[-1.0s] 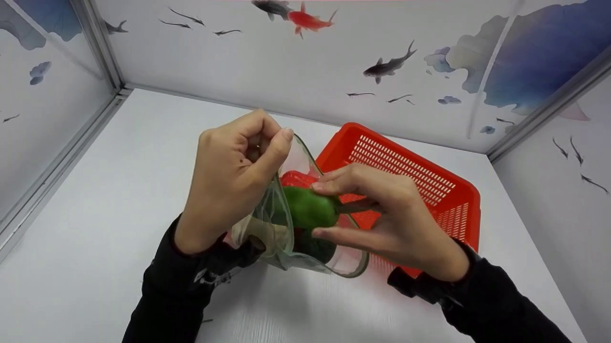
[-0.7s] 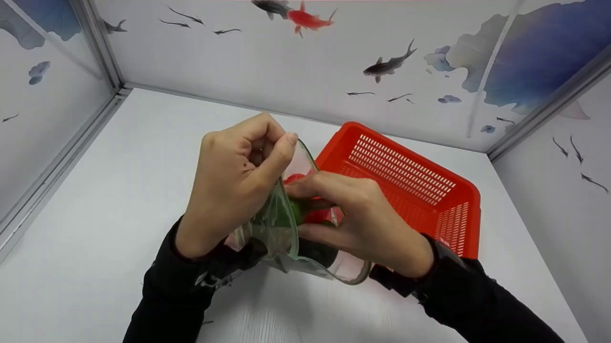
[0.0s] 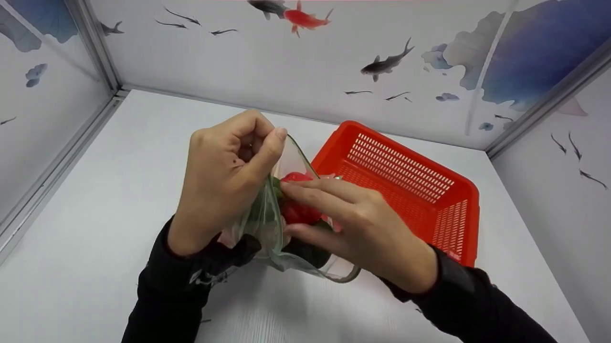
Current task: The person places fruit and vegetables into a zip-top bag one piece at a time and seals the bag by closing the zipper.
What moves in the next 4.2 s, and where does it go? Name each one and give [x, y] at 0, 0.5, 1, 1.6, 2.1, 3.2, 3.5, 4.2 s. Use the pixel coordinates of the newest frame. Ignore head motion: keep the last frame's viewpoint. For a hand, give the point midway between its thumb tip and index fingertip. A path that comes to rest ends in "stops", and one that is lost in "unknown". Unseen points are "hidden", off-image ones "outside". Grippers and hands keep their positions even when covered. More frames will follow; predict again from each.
clear zip-top bag with green print: [284, 227] [288, 222] [284, 219] [271, 201] [282, 200] [261, 200] stops
green pepper with long stem: [266, 198] [265, 197] [257, 201] [236, 188] [250, 185] [240, 150] [240, 151] [245, 147]
left hand: [283, 145] [280, 144] [268, 143] [239, 166] [249, 242] [175, 137] [176, 141] [208, 118]
right hand: [295, 210] [338, 187] [332, 186] [334, 165] [342, 159] [355, 158] [361, 158] [358, 151]

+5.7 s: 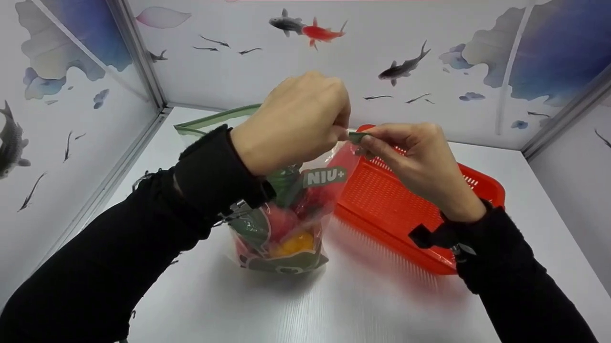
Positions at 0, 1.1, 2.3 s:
left hand: [342, 138] [208, 137] unknown
right hand: [364, 148] [384, 153] unknown

